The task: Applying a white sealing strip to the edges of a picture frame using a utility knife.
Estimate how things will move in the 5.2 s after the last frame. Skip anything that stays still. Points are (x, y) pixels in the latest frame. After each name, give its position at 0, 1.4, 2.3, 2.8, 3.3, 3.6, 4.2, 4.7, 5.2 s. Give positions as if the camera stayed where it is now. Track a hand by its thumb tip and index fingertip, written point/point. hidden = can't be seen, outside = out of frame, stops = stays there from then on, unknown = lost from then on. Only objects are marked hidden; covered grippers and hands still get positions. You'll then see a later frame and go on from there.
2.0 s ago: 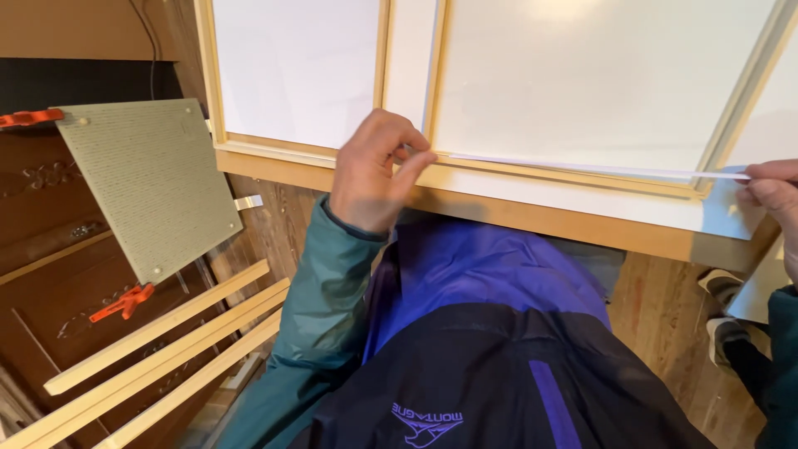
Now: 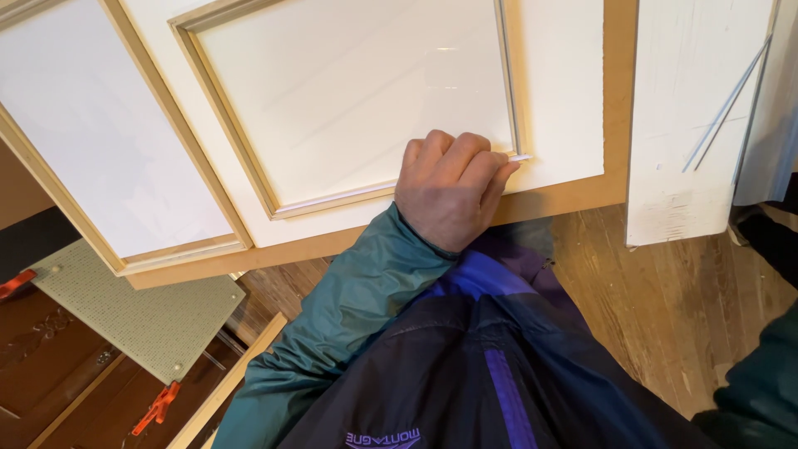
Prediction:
thin white sealing strip: (391, 185) (390, 186) (388, 188) (387, 187) (388, 186) (386, 186) (386, 186) (383, 186) (347, 190)
left hand: (514, 163)/(496, 160) (526, 171)/(497, 166) (520, 173)/(495, 164) (518, 175)/(493, 166) (518, 176)/(494, 166) (517, 175)/(495, 165) (517, 174)/(501, 161) (515, 166)/(505, 154) (471, 154)/(460, 131)

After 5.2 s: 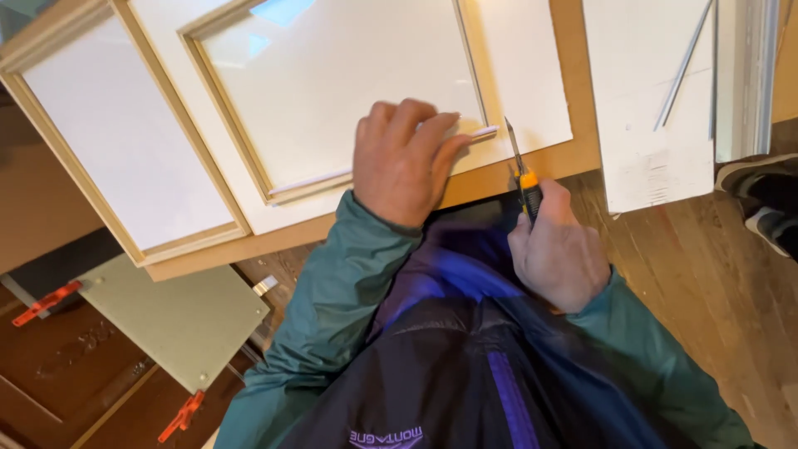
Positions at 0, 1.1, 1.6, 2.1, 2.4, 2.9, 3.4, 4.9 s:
thin white sealing strip: (349, 173) (456, 180) (453, 190) (450, 190) (451, 192) (448, 191) (460, 189) (458, 195)
yellow and black utility knife: (529, 187) (666, 198) (664, 161) (619, 218) (602, 207) (599, 212) (598, 208) (594, 213)
left hand: (463, 134)/(450, 111) (566, 171)/(593, 136) (557, 172)/(585, 138) (552, 174)/(579, 141) (551, 178)/(579, 142) (551, 179)/(581, 146) (551, 173)/(616, 128) (557, 199)/(619, 154)
right hand: (521, 220)/(548, 177) (647, 221)/(666, 195) (646, 185)/(675, 157) (604, 239)/(636, 201) (590, 231)/(623, 195) (587, 234)/(618, 198) (588, 238)/(616, 199) (588, 242)/(616, 216)

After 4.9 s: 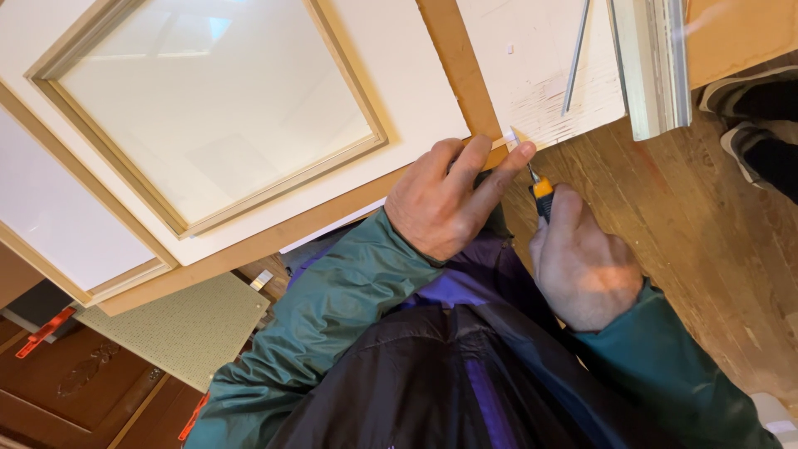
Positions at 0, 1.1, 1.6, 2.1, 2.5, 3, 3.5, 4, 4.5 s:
thin white sealing strip: (377, 205) (317, 245) (229, 271) (85, 227) (60, 206) (36, 208) (36, 206) (45, 202) (44, 198)
yellow and black utility knife: (542, 195) (550, 154) (461, 188) (342, 208) (325, 187) (301, 156) (301, 148) (301, 153) (301, 156)
left hand: (484, 192)/(531, 139) (426, 241)/(433, 190) (366, 247)/(349, 231) (257, 245)/(211, 228) (222, 210)/(171, 195) (191, 192)/(117, 167) (190, 190)/(111, 158) (188, 189)/(133, 162) (195, 191)/(127, 168)
right hand: (541, 226)/(565, 195) (493, 190)/(494, 185) (453, 196)/(471, 155) (340, 172)/(309, 178) (285, 153)/(248, 152) (278, 125)/(248, 125) (280, 115)/(241, 124) (286, 120)/(244, 136) (274, 133)/(247, 136)

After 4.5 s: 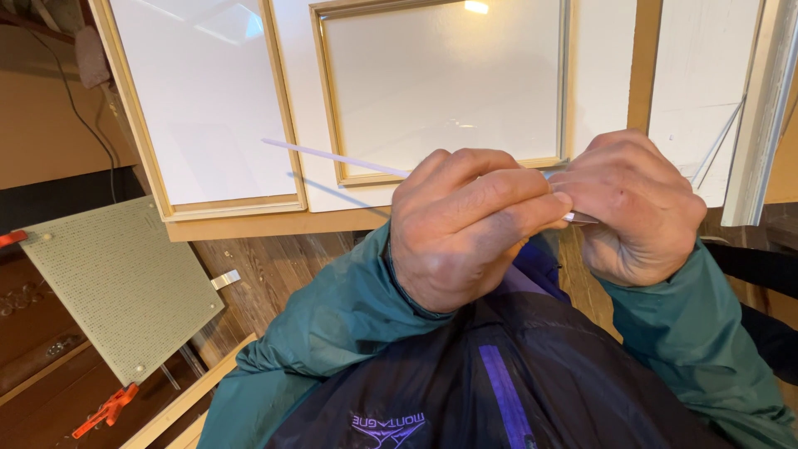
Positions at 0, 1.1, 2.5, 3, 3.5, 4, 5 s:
thin white sealing strip: (400, 173) (611, 144) (608, 140) (613, 148) (616, 157) (620, 165) (600, 162)
yellow and black utility knife: (586, 220) (691, 203) (662, 194) (661, 196) (662, 201) (664, 206) (681, 144)
left hand: (550, 219)/(563, 196) (604, 154)/(602, 148) (595, 152)/(592, 152) (599, 157)/(599, 161) (598, 165)/(603, 166) (594, 178)/(599, 178) (593, 173)/(598, 163)
right hand: (548, 195)/(553, 192) (659, 197)/(711, 146) (659, 216)/(680, 151) (661, 225)/(675, 153) (661, 226)/(674, 161) (666, 233)/(674, 167) (662, 178)/(711, 133)

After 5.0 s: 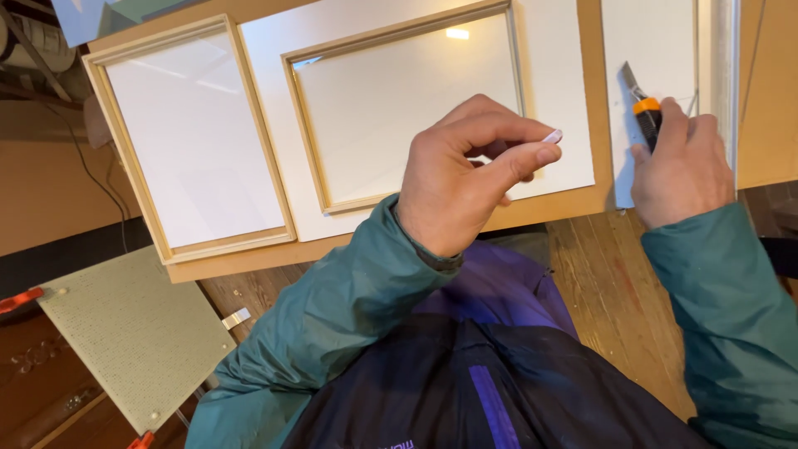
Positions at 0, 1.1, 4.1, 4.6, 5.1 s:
thin white sealing strip: (554, 136) (397, 158) (438, 226) (408, 263) (390, 265)
yellow and black utility knife: (648, 118) (623, 151) hidden (707, 169) (573, 153)
left hand: (548, 146)/(553, 138) (280, 121)/(286, 120) (432, 249)/(433, 220) (393, 266)/(395, 236) (375, 266)/(373, 246)
right hand: (640, 154)/(677, 105) (513, 203)/(517, 189) unknown

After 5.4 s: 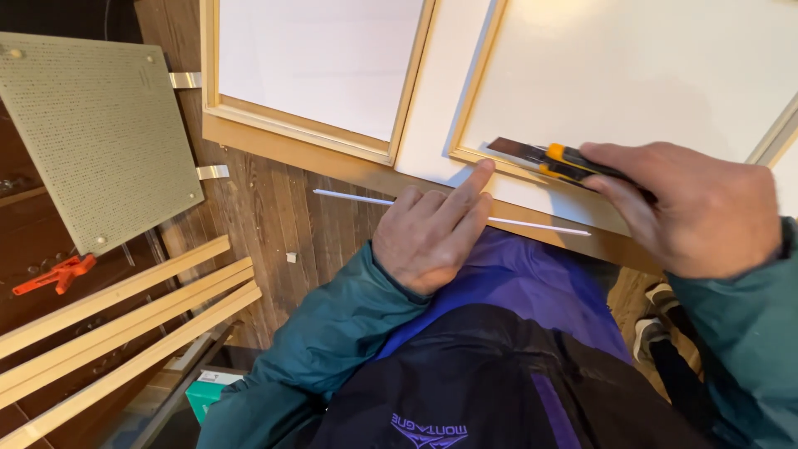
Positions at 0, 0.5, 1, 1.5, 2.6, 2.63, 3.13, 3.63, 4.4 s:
yellow and black utility knife: (570, 163) (535, 159) (538, 161) (537, 162) (537, 161) (538, 160) (535, 158) (548, 157) (542, 156)
left hand: (466, 222)/(479, 196) (465, 216)/(473, 198) (465, 219)/(472, 201) (462, 223)/(471, 202) (461, 223)/(468, 206) stops
right hand: (590, 186)/(596, 146) (556, 179)/(551, 143) (560, 181)/(556, 144) (557, 178)/(554, 144) (559, 179)/(555, 144) (559, 179)/(555, 143) (557, 176)/(555, 142) (569, 172)/(568, 137) (561, 175)/(562, 140)

